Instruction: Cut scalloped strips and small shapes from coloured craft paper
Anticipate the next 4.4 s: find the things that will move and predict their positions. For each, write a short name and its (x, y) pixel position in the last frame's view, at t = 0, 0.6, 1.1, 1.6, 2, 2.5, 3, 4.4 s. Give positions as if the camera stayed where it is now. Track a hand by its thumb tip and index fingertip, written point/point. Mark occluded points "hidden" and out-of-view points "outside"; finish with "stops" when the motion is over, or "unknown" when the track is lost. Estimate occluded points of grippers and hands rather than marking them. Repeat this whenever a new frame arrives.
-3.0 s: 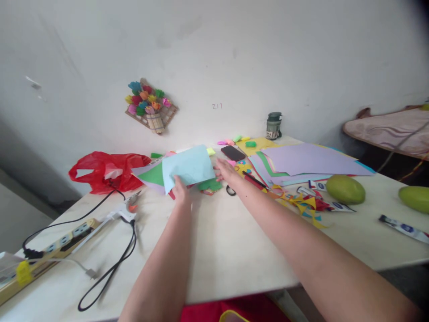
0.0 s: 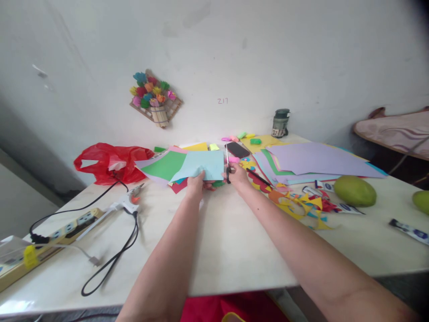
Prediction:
black-handled scissors: (228, 166) (225, 167) (228, 174) (227, 177) (224, 180) stops
left hand: (206, 170)/(204, 171) (209, 171)/(207, 171) (199, 169)/(199, 168) (197, 167)/(195, 166) (198, 168)/(196, 165) stops
right hand: (223, 174)/(224, 166) (222, 176)/(221, 168) (220, 171)/(225, 178) (221, 176)/(227, 183) (218, 177)/(223, 183) stops

